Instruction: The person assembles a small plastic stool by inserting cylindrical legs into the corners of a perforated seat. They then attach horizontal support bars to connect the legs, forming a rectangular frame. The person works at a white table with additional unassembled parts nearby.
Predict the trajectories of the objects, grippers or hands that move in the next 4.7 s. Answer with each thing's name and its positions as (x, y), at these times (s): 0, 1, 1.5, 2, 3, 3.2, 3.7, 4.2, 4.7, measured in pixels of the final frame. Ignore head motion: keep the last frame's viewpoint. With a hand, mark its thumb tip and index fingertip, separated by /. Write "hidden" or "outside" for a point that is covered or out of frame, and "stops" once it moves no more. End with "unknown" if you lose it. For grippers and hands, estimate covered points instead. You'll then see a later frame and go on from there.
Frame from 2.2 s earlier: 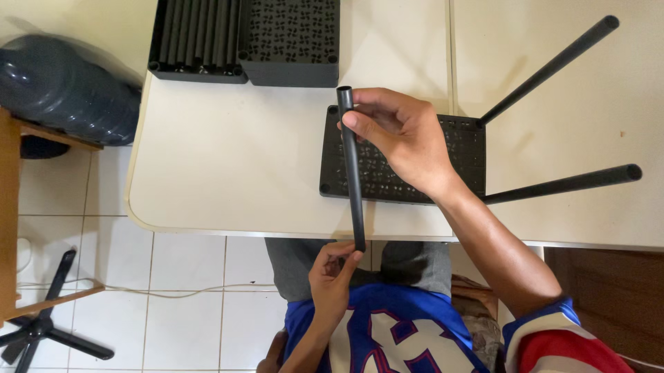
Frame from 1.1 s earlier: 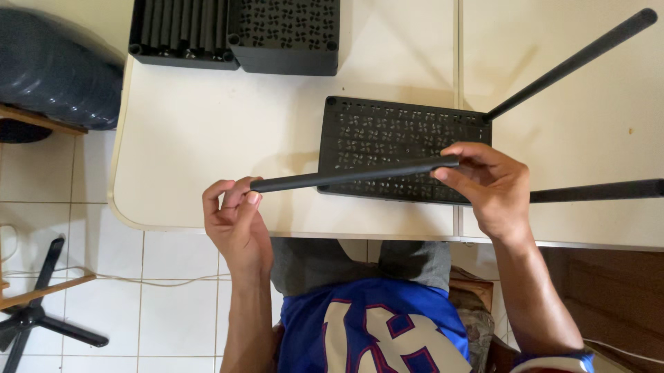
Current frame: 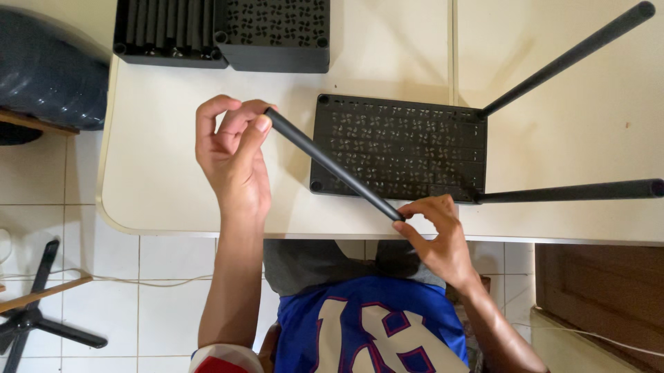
black plastic tube leg: (334, 166) (370, 175) (351, 160) (231, 178) (279, 174) (301, 161) (312, 174) (310, 171) (307, 175)
left hand: (265, 120)/(235, 100) (376, 99)/(356, 78) (343, 127)/(336, 97) (222, 185)/(247, 166) (291, 189)/(307, 182) (319, 172)/(320, 181) (346, 158)/(321, 184) (347, 167)/(307, 195) (340, 159)/(319, 186)
right hand: (398, 225)/(402, 211) (362, 257)/(371, 253) (359, 243)/(367, 233) (340, 210)/(347, 189) (342, 207)/(345, 190) (341, 207)/(346, 190) (345, 206)/(350, 189) (340, 206)/(349, 186) (344, 207)/(346, 186)

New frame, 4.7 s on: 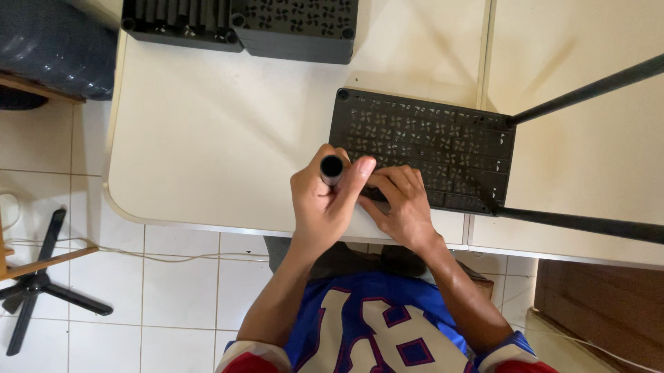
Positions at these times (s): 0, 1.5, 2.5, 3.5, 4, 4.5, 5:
black plastic tube leg: (331, 172) (332, 168) (334, 165) (335, 159) (331, 161) (337, 161) (334, 155)
left hand: (368, 157)/(343, 184) (368, 162)/(331, 190) (367, 157)/(334, 187) (362, 148)/(347, 178) (367, 164)/(347, 168) (365, 143)/(343, 178) (367, 153)/(335, 181)

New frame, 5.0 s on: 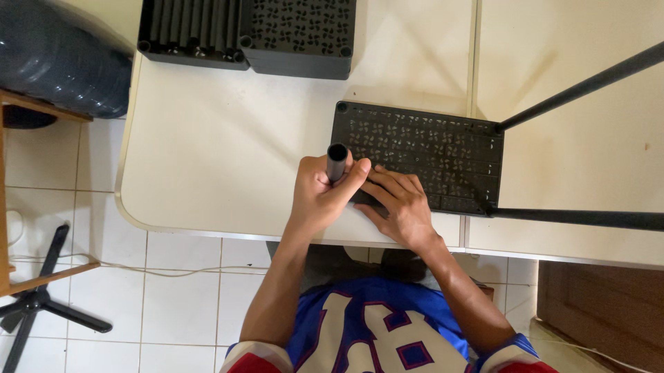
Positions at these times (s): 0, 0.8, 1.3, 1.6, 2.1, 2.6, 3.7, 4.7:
left hand: (367, 163)/(337, 190) (370, 152)/(348, 181) (369, 158)/(344, 185) (369, 170)/(329, 186) (372, 172)/(352, 179) (367, 166)/(343, 194) (363, 157)/(347, 187) (369, 166)/(350, 183)

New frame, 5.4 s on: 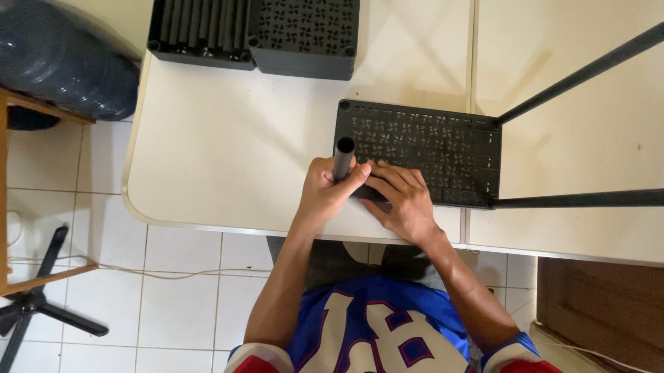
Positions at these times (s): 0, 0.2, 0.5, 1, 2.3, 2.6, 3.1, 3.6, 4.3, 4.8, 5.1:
black plastic tube leg: (342, 161) (342, 163) (343, 162) (343, 165) (359, 164) (345, 168) (326, 178) stops
left hand: (369, 166)/(341, 186) (366, 168)/(345, 185) (366, 160)/(352, 187) (366, 172)/(342, 193) (383, 168)/(362, 190) (379, 187)/(365, 158) (297, 216)/(266, 174) (220, 193)/(189, 161) (204, 95)/(188, 77) (223, 80)/(208, 64) (220, 78)/(207, 61)
right hand: (364, 202)/(364, 178) (364, 201)/(365, 177) (365, 201)/(364, 175) (365, 202)/(366, 178) (375, 203)/(375, 183) (372, 202)/(370, 173) (309, 241)/(303, 214) (247, 204)/(238, 172) (224, 115)/(223, 78) (236, 109)/(237, 71) (239, 111)/(239, 73)

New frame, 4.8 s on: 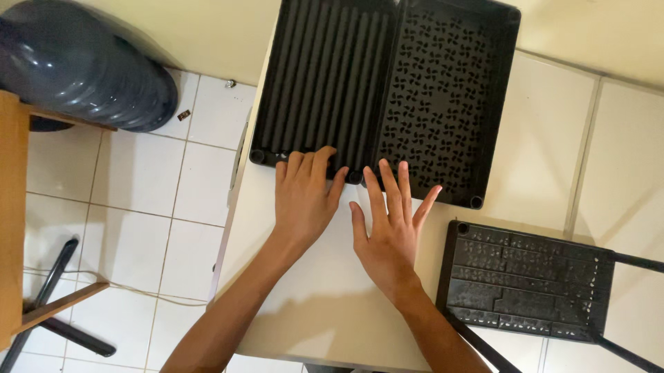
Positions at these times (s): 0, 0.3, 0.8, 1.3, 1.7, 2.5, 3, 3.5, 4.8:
black plastic tube leg: (351, 93) (351, 89) (346, 116) (333, 219) (375, 274) (420, 347) (435, 351) (476, 368) (435, 357)
left hand: (343, 170)/(330, 152) (342, 170)/(334, 152) (332, 207)/(324, 198) (335, 308)/(326, 298) (367, 362)/(360, 353) outside outside outside outside
right hand: (354, 205)/(367, 171) (356, 206)/(368, 172) (348, 237)/(362, 201) (341, 288)/(339, 258) (371, 345)/(366, 314) outside outside outside (486, 359)/(488, 347)

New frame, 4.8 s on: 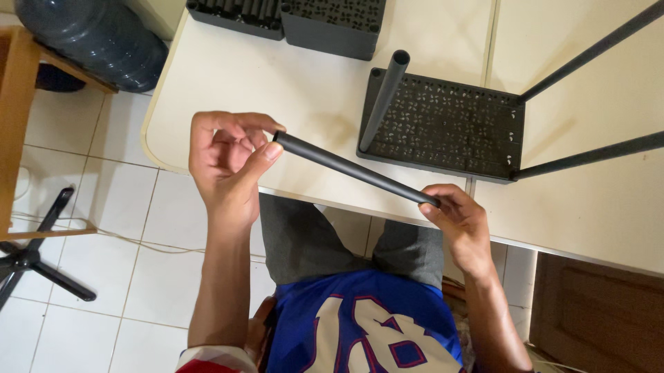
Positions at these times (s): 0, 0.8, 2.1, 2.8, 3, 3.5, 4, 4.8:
black plastic tube leg: (355, 171) (393, 167) (473, 38) (407, 10) (408, 18) (403, 36) (406, 61) (406, 59)
left hand: (278, 146)/(242, 136) (419, 96)/(374, 70) outside outside outside outside outside/(419, 13) outside/(421, 8)
right hand: (423, 209)/(425, 196) (374, 241)/(371, 230) (419, 108)/(422, 89) (385, 93)/(386, 78) (386, 93)/(387, 78) (381, 104)/(384, 92) (381, 116)/(386, 110) (381, 120)/(387, 116)

